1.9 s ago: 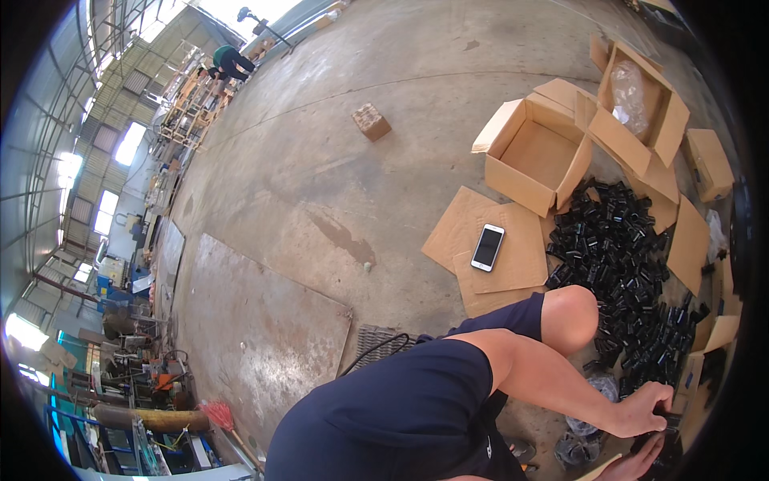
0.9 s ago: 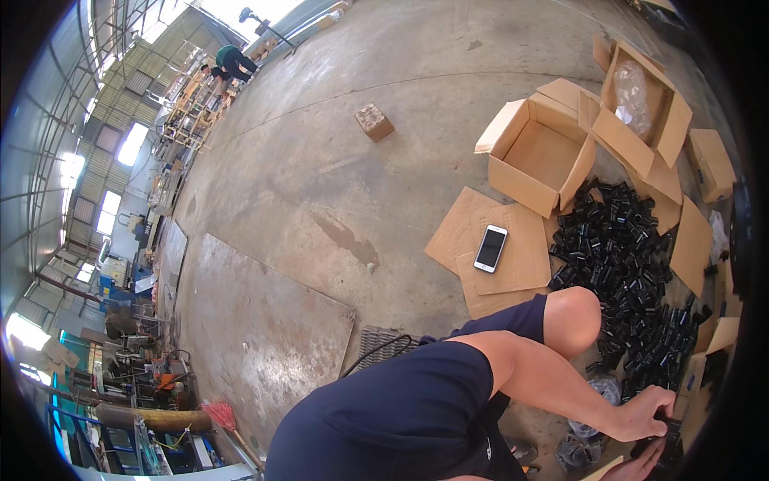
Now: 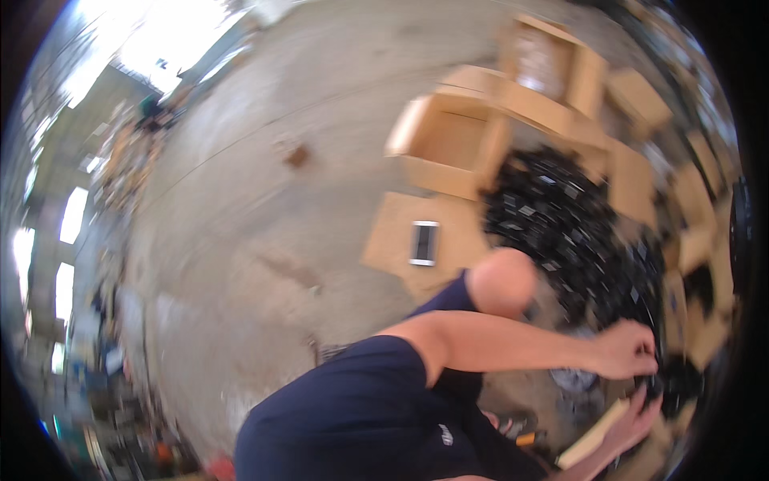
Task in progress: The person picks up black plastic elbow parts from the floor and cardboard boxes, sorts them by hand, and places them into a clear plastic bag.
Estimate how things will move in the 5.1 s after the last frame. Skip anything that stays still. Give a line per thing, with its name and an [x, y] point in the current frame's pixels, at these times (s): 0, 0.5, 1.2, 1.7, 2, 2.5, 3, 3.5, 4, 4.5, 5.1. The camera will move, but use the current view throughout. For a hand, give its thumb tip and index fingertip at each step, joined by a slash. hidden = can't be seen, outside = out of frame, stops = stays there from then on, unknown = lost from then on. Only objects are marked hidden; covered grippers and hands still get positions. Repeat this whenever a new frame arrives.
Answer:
black elbow joint: [650, 375] [633, 383] [629, 402] [625, 404] [627, 404] [629, 396] [674, 341] [663, 350] [672, 329] [674, 333] [676, 351]
left hand: [640, 367]/[638, 355] [622, 380]/[635, 368] [616, 395]/[633, 386] [614, 404]/[628, 393] [616, 405]/[628, 394] [617, 395]/[634, 382] [672, 343]/[677, 326] [654, 365]/[656, 348] [662, 347]/[665, 328] [661, 355]/[666, 331] [660, 361]/[666, 335]
right hand: [642, 384]/[649, 377] [627, 394]/[639, 382] [630, 406]/[633, 398] [622, 407]/[632, 398] [623, 407]/[635, 396] [626, 408]/[643, 392] [614, 376]/[613, 377] [567, 353]/[572, 351] [567, 358]/[572, 351] [590, 361]/[591, 361] [658, 373]/[659, 363]

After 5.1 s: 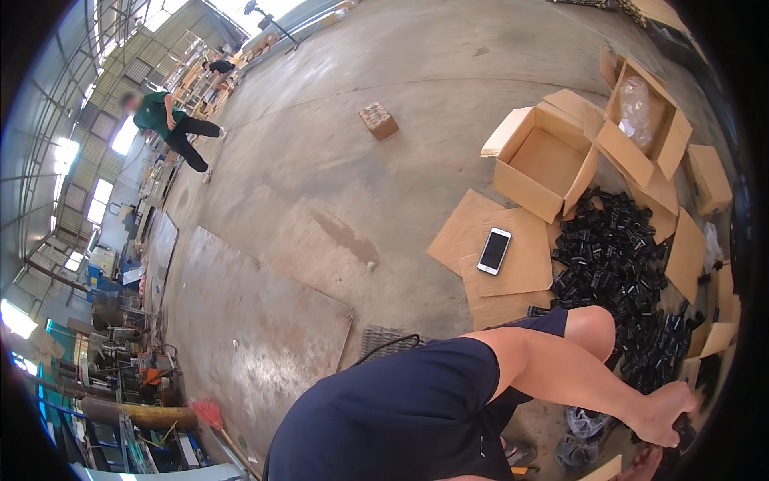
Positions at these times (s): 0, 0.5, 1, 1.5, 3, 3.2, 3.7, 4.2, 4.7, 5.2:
black elbow joint: hidden [678, 419] [646, 444] [630, 453] [628, 457] [641, 453] [653, 442] [650, 433] [657, 430] [642, 448]
small dark bolt: hidden hidden [634, 477] [633, 458] hidden hidden hidden hidden hidden hidden
left hand: [670, 435]/[682, 413] [664, 431]/[674, 413] [638, 444]/[658, 431] [620, 450]/[639, 449] [632, 452]/[641, 447] [650, 444]/[652, 443] [662, 431]/[664, 429] [660, 423]/[662, 421] [663, 421]/[665, 420] [651, 431]/[652, 429]
right hand: [657, 448]/[661, 440] outside/[630, 474] outside/[637, 478] [624, 466]/[634, 463] [637, 467]/[642, 454] [621, 450]/[614, 452] [561, 434]/[560, 435] [563, 427]/[565, 425] [635, 455]/[637, 457] [634, 474]/[638, 467]

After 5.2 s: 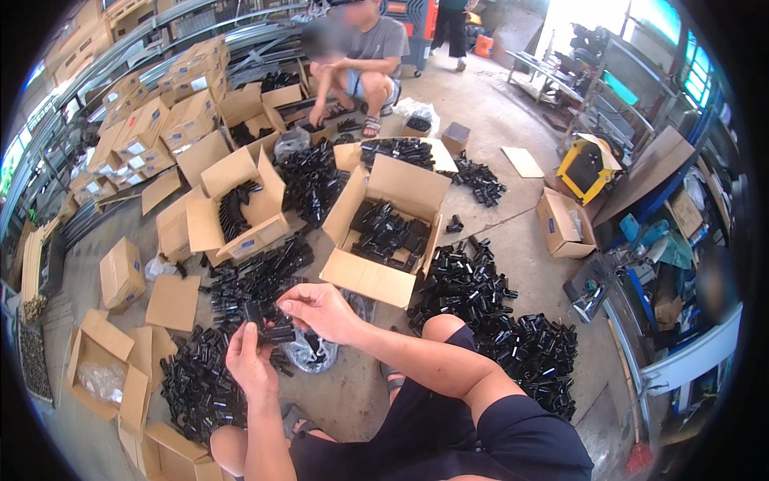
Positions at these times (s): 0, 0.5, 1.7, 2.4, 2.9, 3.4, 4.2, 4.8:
black elbow joint: [263, 323] [272, 318] [268, 313] [283, 303] [285, 301] [293, 297] [293, 299] [288, 306]
left hand: [249, 327]/[250, 321] [259, 321]/[259, 315] [270, 318]/[260, 312] [274, 311]/[268, 312] [275, 314]/[269, 314] [281, 314]/[276, 314] stops
right hand: [282, 307]/[278, 306] [284, 308]/[277, 303] [286, 314]/[284, 309] [301, 291]/[298, 291] [303, 292]/[301, 284] [313, 287]/[309, 284] [314, 288]/[309, 286] [302, 302]/[302, 308]

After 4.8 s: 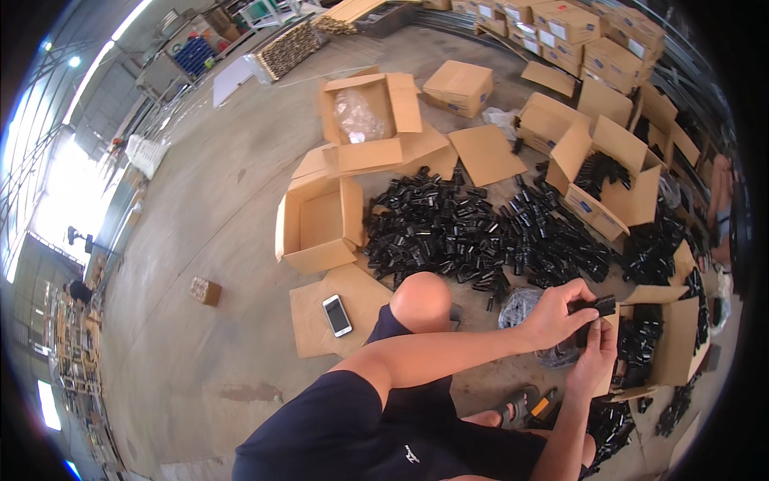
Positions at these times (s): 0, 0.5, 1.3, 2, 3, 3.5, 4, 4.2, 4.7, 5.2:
black elbow joint: [595, 311] [588, 304] [594, 302] [592, 308] [594, 308] [594, 309] [592, 307] [593, 308] [584, 293] [587, 290]
left hand: [592, 312]/[590, 303] [582, 310]/[584, 296] [583, 307]/[583, 297] [583, 309]/[583, 301] [585, 309]/[585, 300] [583, 310]/[584, 301] [582, 309]/[582, 299] [582, 308]/[583, 299] [569, 290]/[572, 281] [573, 284]/[573, 278]

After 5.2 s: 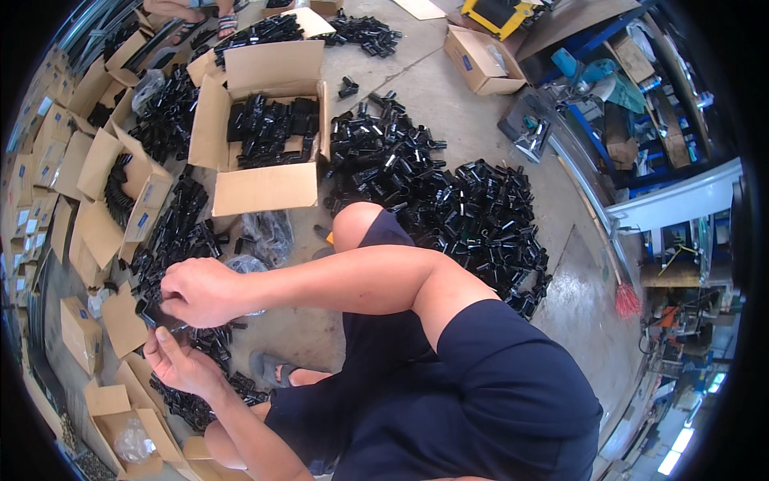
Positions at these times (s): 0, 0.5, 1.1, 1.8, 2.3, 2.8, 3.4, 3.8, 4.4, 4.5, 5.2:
glossy black elbow shell: hidden hidden hidden hidden hidden hidden hidden hidden [236, 327] [230, 325] [174, 353]
black L-shaped elbow piece: hidden hidden hidden hidden hidden hidden hidden hidden [253, 231] [249, 235] [156, 273]
left hand: [157, 333]/[155, 326] [158, 329]/[156, 322] [154, 334]/[156, 316] outside outside outside [180, 408]/[182, 398] [239, 340]/[231, 333] [231, 330]/[226, 325] [226, 334]/[222, 329] [170, 367]/[158, 342]
right hand: [176, 314]/[177, 306] [180, 326]/[173, 308] [368, 166]/[373, 155] [281, 296]/[272, 275] [282, 280]/[270, 261] [282, 309]/[275, 283] [297, 213]/[291, 202] [277, 250]/[279, 239] [256, 230]/[258, 221] [251, 230]/[253, 219] [151, 261]/[147, 242]

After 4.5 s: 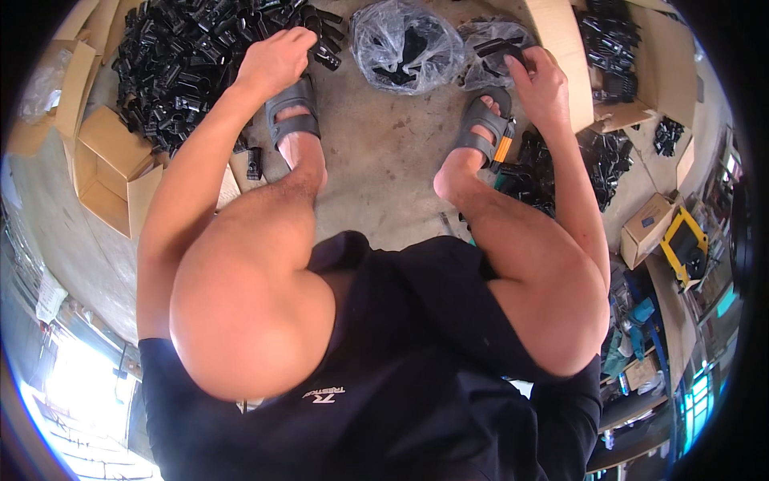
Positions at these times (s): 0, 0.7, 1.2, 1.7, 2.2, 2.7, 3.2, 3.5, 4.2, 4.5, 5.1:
glossy black elbow shell: [322, 52] [418, 168] [501, 200] [487, 184] [484, 180] [475, 175] [472, 159] [401, 63] [345, 57] [356, 65] outside
black L-shaped elbow piece: [499, 51] [724, 287] [467, 246] hidden hidden hidden hidden hidden hidden hidden hidden
left hand: [303, 53]/[308, 43] [347, 212]/[419, 42] [449, 202]/[470, 152] [448, 194]/[460, 142] [457, 194]/[461, 148] [453, 195]/[460, 145] [449, 182]/[454, 128] [371, 87]/[388, 23] [362, 99]/[310, 31] [368, 101]/[316, 34] [325, 7]/outside

